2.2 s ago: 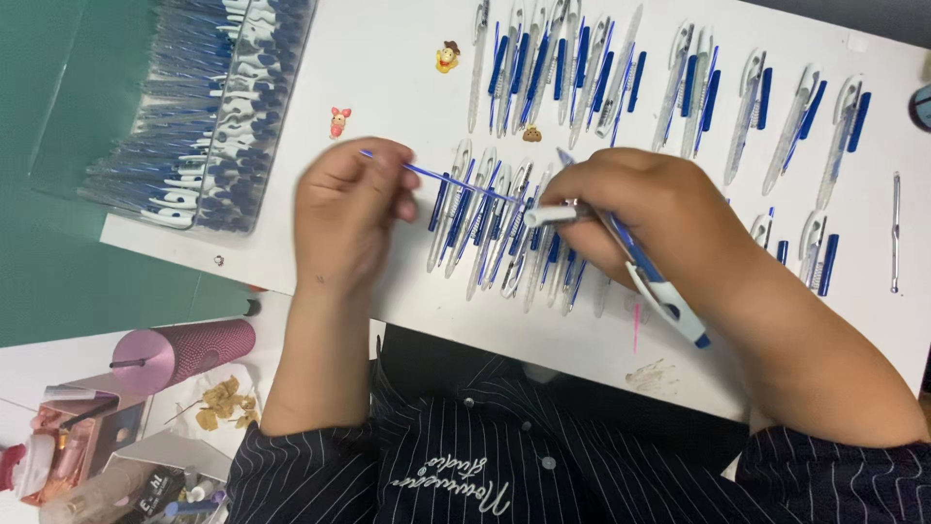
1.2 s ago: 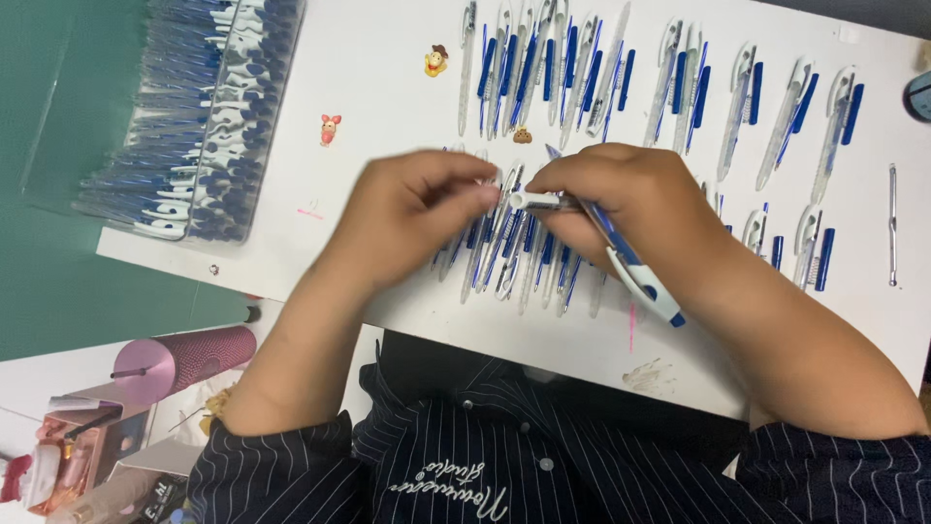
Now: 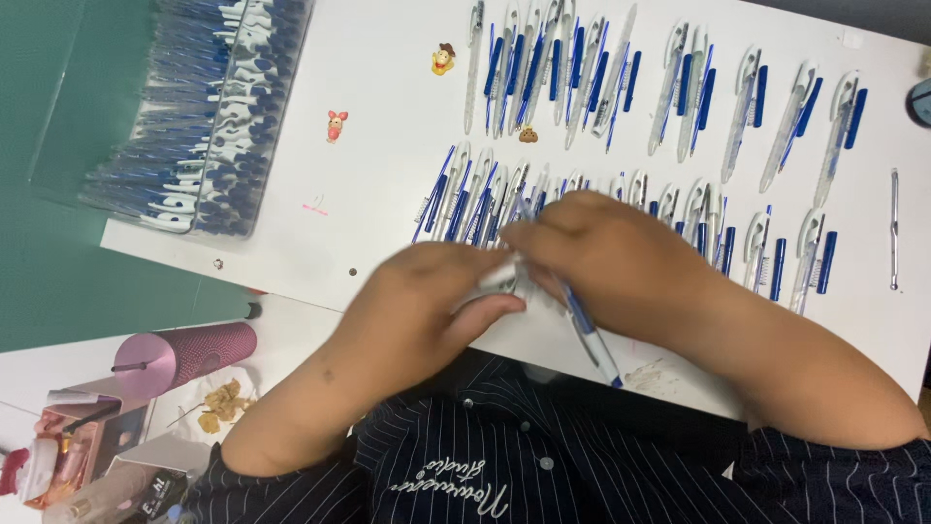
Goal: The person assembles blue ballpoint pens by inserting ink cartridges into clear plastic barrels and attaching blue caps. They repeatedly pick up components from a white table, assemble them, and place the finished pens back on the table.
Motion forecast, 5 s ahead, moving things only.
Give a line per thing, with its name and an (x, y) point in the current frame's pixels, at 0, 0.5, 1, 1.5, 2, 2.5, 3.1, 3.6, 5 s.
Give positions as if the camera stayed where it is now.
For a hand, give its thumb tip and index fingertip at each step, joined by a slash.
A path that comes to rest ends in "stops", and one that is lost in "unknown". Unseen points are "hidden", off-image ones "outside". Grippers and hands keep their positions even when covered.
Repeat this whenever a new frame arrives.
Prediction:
assembled blue and white ballpoint pen: (579, 317) (717, 174) (800, 177) outside outside (803, 276) (702, 315) (706, 318) (775, 236)
clear pen barrel with white clip: (502, 272) (386, 164) (434, 184) stops
clear pen barrel with white clip: hidden hidden hidden hidden (178, 23) (526, 209) (540, 216) (552, 205) (590, 251)
blue pen push cap: hidden hidden hidden hidden outside (557, 99) (579, 119) (582, 127) (637, 176)
left hand: (519, 314)/(516, 259) (357, 203)/(355, 199) (397, 201)/(385, 191) (211, 122)/(221, 94) (195, 46)/(174, 65) (519, 190)/(538, 157) (522, 201)/(555, 151) (532, 210)/(560, 156) (583, 201)/(651, 178)
right hand: (537, 276)/(510, 238) (656, 115)/(683, 70) (725, 85)/(765, 33) (853, 59)/(890, 2) (883, 56)/(914, 17) (645, 204)/(658, 161) (571, 253)/(582, 226) (574, 252)/(583, 225) (661, 154)/(630, 153)

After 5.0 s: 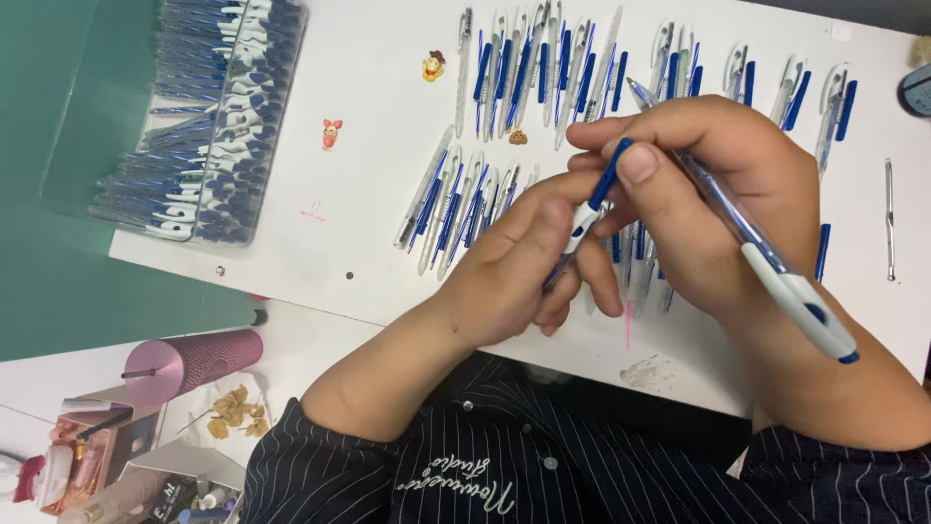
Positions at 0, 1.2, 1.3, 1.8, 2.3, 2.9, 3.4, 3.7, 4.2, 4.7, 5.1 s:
assembled blue and white ballpoint pen: (742, 226) (676, 305) (669, 305) (670, 294) (719, 230) (740, 184) (724, 219) (568, 296) (635, 276) (649, 317) (714, 317)
clear pen barrel with white clip: (570, 247) (517, 254) (515, 253) (513, 243) (537, 263) (458, 233) (394, 208) (448, 182) (533, 202) (515, 236) (551, 245)
blue pen push cap: (611, 172) (533, 155) (532, 154) (530, 144) (573, 216) (399, 175) hidden hidden hidden hidden hidden
thin blue ink cartridge: hidden hidden hidden hidden hidden hidden hidden (454, 193) (505, 183) (440, 174) (409, 175)
left hand: (558, 198)/(631, 175) (517, 177)/(558, 181) (514, 177)/(558, 181) (511, 171)/(552, 172) (554, 243)/(575, 233) (384, 199)/(378, 226) (379, 146)/(439, 138) (395, 87)/(422, 104) (444, 135)/(488, 130) (405, 123)/(414, 107) (380, 112)/(382, 98)
right hand: (628, 150)/(602, 149) (555, 246)/(575, 252) (561, 242)/(573, 254) (548, 249)/(562, 245) (583, 176)/(588, 191) (666, 90)/(672, 106) (621, 142)/(596, 137) (497, 266)/(467, 239) (540, 245)/(546, 198) (557, 295)/(560, 259) (640, 291)/(616, 255)

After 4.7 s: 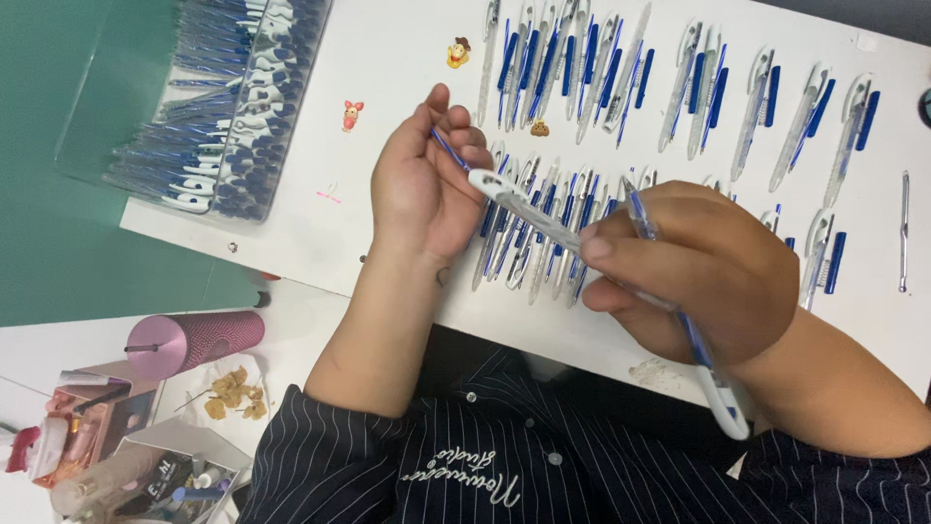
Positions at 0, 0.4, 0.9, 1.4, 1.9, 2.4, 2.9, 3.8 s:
assembled blue and white ballpoint pen: (684, 313) (755, 315) (606, 272) (581, 301) (571, 293) (616, 218) (588, 253) (712, 226)
clear pen barrel with white clip: (550, 226) (590, 235) (513, 162) (461, 159) (459, 155) (388, 170) (396, 174) (415, 182)
thin blue ink cartridge: (463, 163) (432, 162) (488, 208) (464, 204) (454, 194) (515, 114) (476, 144) (420, 150)
left hand: (431, 110)/(442, 93) (407, 96)/(410, 82) (451, 96)/(520, 106) (395, 116)/(436, 131) (382, 115)/(437, 134) (413, 142)/(389, 165) (445, 147)/(446, 124) (415, 158)/(414, 172)
right hand: (589, 287)/(596, 250) (678, 285)/(655, 248) (547, 224)/(527, 202) (486, 280)/(510, 236) (509, 237)/(511, 243) (575, 155)/(584, 178) (538, 197)/(538, 200) (650, 112)/(658, 145)

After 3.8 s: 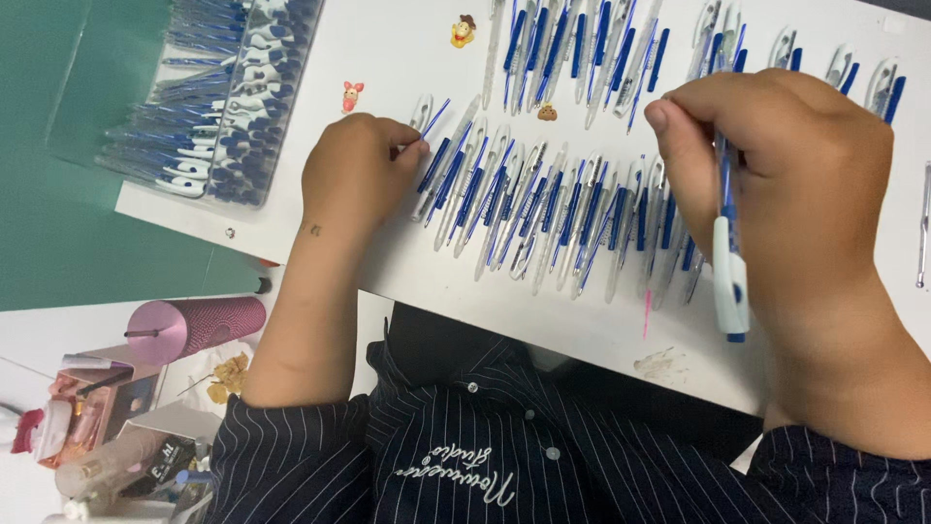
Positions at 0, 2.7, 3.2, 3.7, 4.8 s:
assembled blue and white ballpoint pen: (727, 218) hidden hidden hidden (707, 373)
thin blue ink cartridge: (422, 137) (443, 148) stops
clear pen barrel with white clip: hidden hidden hidden (377, 99) (594, 264)
blue pen push cap: hidden hidden hidden (388, 53) (642, 185)
left hand: (417, 145)/(416, 160) (162, 205)/(173, 188) (208, 133)/(217, 108) (378, 155)/(389, 131) (600, 224)/(645, 228)

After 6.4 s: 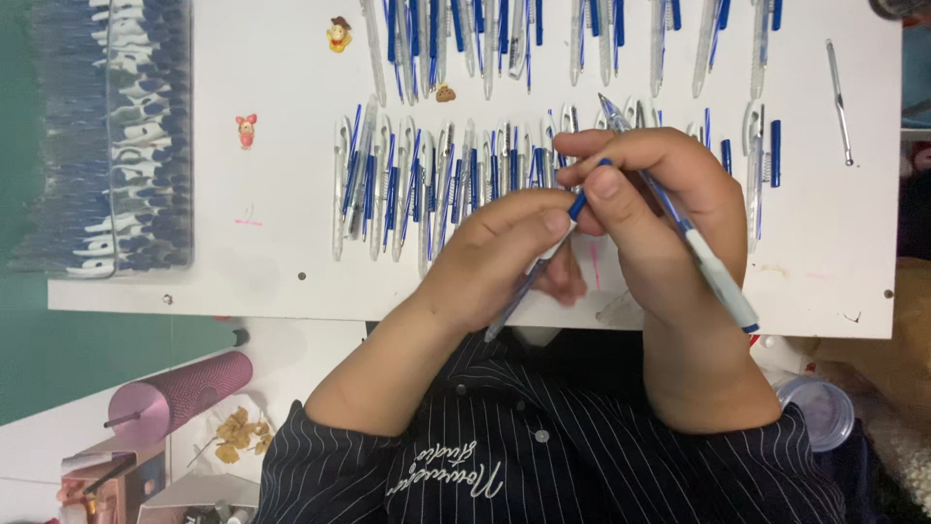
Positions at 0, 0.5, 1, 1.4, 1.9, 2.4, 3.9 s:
assembled blue and white ballpoint pen: (681, 218) (703, 309) (637, 317) (620, 330) (702, 301) (690, 290) (699, 257)
clear pen barrel with white clip: (535, 271) (507, 258) (515, 262) (529, 241) hidden hidden (336, 223)
blue pen push cap: (588, 191) (537, 159) (543, 166) (540, 167) (607, 232) (609, 241) (319, 178)
left hand: (561, 216)/(588, 215) (524, 180)/(568, 194) (526, 184)/(567, 204) (526, 187)/(558, 228) (572, 240)/(598, 275) (582, 253)/(576, 313) (330, 204)/(356, 142)
right hand: (596, 170)/(586, 169) (684, 267)/(593, 211) (565, 265)/(572, 255) (566, 264)/(559, 253) (629, 234)/(606, 206) (614, 246)/(591, 235) (625, 201)/(632, 185)

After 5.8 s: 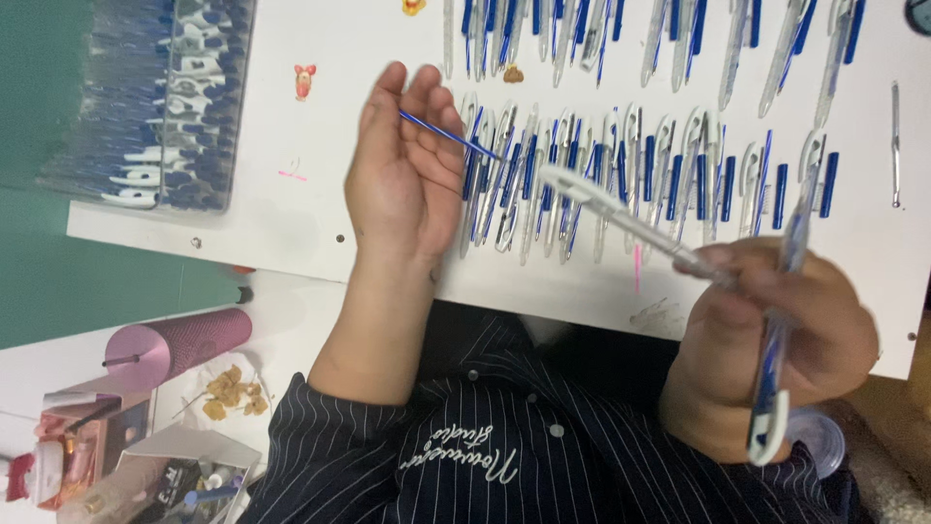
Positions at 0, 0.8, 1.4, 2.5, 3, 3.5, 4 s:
assembled blue and white ballpoint pen: (783, 306) (856, 375) (867, 356) (888, 325) (824, 324) (769, 310) (620, 377)
clear pen barrel with white clip: (640, 229) (785, 267) (783, 276) (775, 240) (761, 244) (702, 252) (533, 254)
thin blue ink cartridge: (454, 138) hidden hidden hidden hidden (368, 131) (365, 146)
left hand: (382, 92)/(397, 74) (438, 253)/(448, 220) (435, 247)/(431, 228) (359, 93)/(356, 97) (393, 137)/(376, 68) (351, 155)/(357, 152) (479, 237)/(508, 246)
right hand: (741, 289)/(752, 275) (881, 281)/(857, 264) (889, 295)/(860, 269) (912, 244)/(873, 217) (831, 300)/(834, 254) (755, 273)/(756, 247) (577, 335)/(577, 302)

